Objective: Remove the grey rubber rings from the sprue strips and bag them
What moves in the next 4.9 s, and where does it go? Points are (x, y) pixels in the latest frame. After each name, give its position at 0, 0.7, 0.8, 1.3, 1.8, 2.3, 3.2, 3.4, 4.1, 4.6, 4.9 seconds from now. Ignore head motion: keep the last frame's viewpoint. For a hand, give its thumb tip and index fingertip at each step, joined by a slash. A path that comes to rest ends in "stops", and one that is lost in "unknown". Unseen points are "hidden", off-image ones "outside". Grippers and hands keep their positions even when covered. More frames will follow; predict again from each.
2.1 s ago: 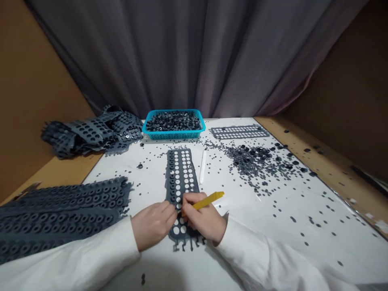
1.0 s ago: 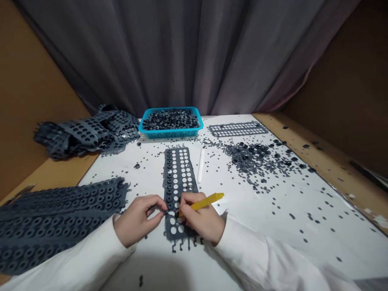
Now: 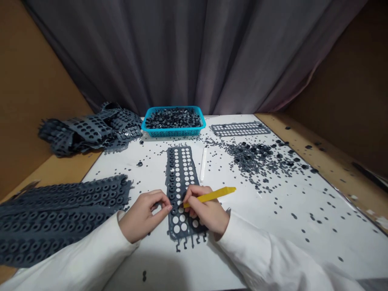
yellow craft knife: (209, 197) (200, 194) (200, 194) (201, 194) (203, 238) (204, 244) (180, 215) (206, 191) (222, 173) (222, 178) (212, 187)
grey rubber ring: hidden hidden hidden (164, 179) (163, 186) (160, 187) (165, 205) hidden hidden hidden hidden
left hand: (169, 205)/(170, 210) (173, 203)/(175, 207) (173, 201)/(173, 207) (165, 181)/(165, 184) (164, 181)/(166, 186) (160, 184)/(159, 193) (167, 209)/(168, 200) (168, 193)/(168, 191) (165, 107)/(165, 105) (161, 119)/(159, 115) (128, 109)/(128, 109)
right hand: (187, 200)/(186, 207) (183, 195)/(187, 204) (184, 195)/(187, 204) (185, 195)/(186, 204) (192, 232)/(194, 235) (194, 236)/(193, 241) (173, 211)/(182, 216) (197, 179)/(210, 181) (214, 165)/(222, 167) (211, 167)/(197, 168) (196, 181)/(189, 180)

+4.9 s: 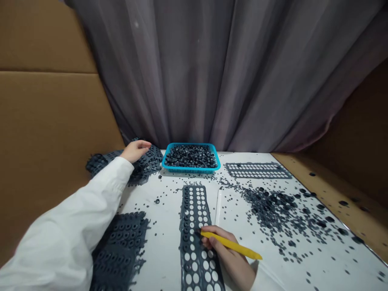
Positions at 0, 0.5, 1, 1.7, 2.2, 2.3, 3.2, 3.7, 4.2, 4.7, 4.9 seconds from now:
yellow craft knife: (228, 243) (217, 290) outside (225, 245) (220, 195) (213, 162) (204, 247) (216, 245) (208, 238) (217, 236) (219, 249)
grey rubber ring: (160, 177) (158, 176) (167, 187) (190, 215) (197, 180) (199, 157) hidden hidden hidden hidden hidden
grey rubber ring: (157, 200) (157, 200) (157, 200) (157, 201) (157, 201) (157, 201) (181, 214) (184, 217) (182, 212) (168, 199) (166, 201)
left hand: (155, 152)/(154, 149) (161, 174)/(162, 171) (168, 189)/(170, 185) (188, 215)/(190, 210) (168, 195)/(171, 189) (154, 198)/(158, 191) (179, 214)/(177, 215) (179, 227)/(181, 211) (183, 212)/(181, 208) (166, 201)/(167, 200) (170, 208)/(171, 200)
right hand: (212, 233)/(204, 228) outside outside (192, 221)/(211, 218) (198, 181)/(210, 180) (198, 157)/(208, 157) (178, 226)/(194, 223) (183, 226)/(201, 219) (184, 222)/(197, 219) (201, 229)/(192, 230) (201, 248)/(197, 254)

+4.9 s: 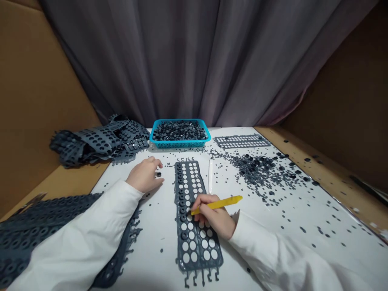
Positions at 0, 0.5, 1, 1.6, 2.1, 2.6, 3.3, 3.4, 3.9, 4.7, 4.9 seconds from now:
yellow craft knife: (215, 205) (211, 213) (213, 211) (214, 211) (220, 209) (230, 192) (224, 194) (216, 201) (208, 207) (213, 206) (213, 205)
grey rubber ring: hidden (185, 216) (184, 204) (183, 191) (184, 195) hidden hidden hidden hidden hidden hidden
left hand: (163, 179)/(164, 173) (179, 217)/(182, 219) (180, 216)/(180, 222) (186, 193)/(183, 196) (185, 192)/(184, 198) (189, 203)/(187, 200) (180, 214)/(182, 210) (180, 214)/(183, 210) (180, 212)/(185, 210) (180, 209)/(182, 216) (179, 210)/(183, 217)
right hand: (198, 208)/(194, 213) (196, 212)/(201, 220) (197, 211)/(201, 218) (197, 211)/(200, 219) (202, 198)/(198, 197) (217, 178)/(227, 181) (208, 192)/(201, 196) (200, 203)/(196, 208) (195, 205)/(196, 215) stops

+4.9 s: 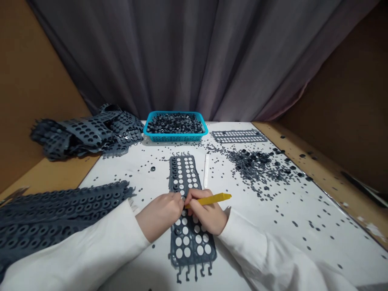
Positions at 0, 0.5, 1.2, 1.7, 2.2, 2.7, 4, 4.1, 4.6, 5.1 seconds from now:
yellow craft knife: (207, 200) (217, 197) (215, 196) (210, 202) (210, 201) (208, 202) (208, 205) (208, 206) (209, 202) (206, 199)
right hand: (190, 201)/(190, 209) (199, 195)/(194, 200) (197, 196)/(192, 201) (194, 202)/(191, 210) (193, 202)/(190, 210) (192, 200)/(192, 212) (191, 203)/(189, 211) (191, 203)/(189, 211) (193, 201)/(188, 208) (190, 198)/(190, 210)

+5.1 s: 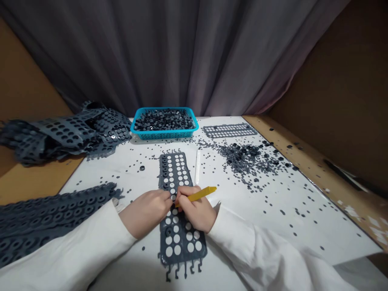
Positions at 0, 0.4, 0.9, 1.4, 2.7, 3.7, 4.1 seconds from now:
yellow craft knife: (196, 196) (197, 196) (204, 193) (206, 198) (256, 158) (199, 191) (194, 191)
grey rubber ring: hidden (171, 201) (167, 185) (168, 186) hidden hidden hidden
left hand: (167, 205)/(166, 211) (166, 199)/(168, 206) (170, 186)/(169, 189) (167, 187)/(169, 189) (167, 197)/(169, 199) (162, 201)/(167, 197) (166, 201)/(170, 200)
right hand: (180, 196)/(181, 208) (181, 196)/(180, 208) (185, 195)/(179, 201) (190, 184)/(181, 181) (244, 148)/(252, 150) (184, 191)/(180, 197) (181, 191)/(180, 202)

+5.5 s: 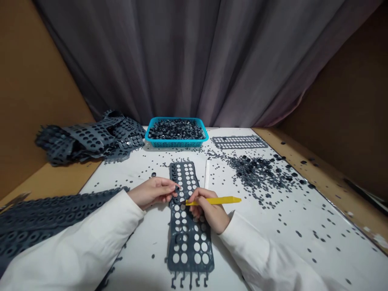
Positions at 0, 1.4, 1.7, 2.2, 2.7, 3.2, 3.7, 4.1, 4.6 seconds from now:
yellow craft knife: (212, 201) (192, 185) (195, 183) (196, 184) (196, 186) (197, 185) (206, 186) (204, 198) (204, 198)
grey rubber ring: hidden hidden hidden hidden (179, 195) (177, 186) (175, 185) (177, 186) (177, 188)
left hand: (179, 188)/(179, 189) (173, 201)/(176, 204) (173, 204)/(175, 207) (173, 202)/(175, 206) (175, 197)/(179, 201) (179, 185)/(179, 184) (176, 179)/(177, 186) (177, 184)/(178, 185) (178, 189)/(178, 185)
right hand: (195, 198)/(190, 203) (183, 189)/(186, 197) (185, 189)/(186, 198) (185, 189)/(185, 198) (185, 189)/(186, 200) (185, 189)/(185, 197) (185, 177)/(187, 178) (181, 190)/(190, 184) (182, 188)/(191, 185)

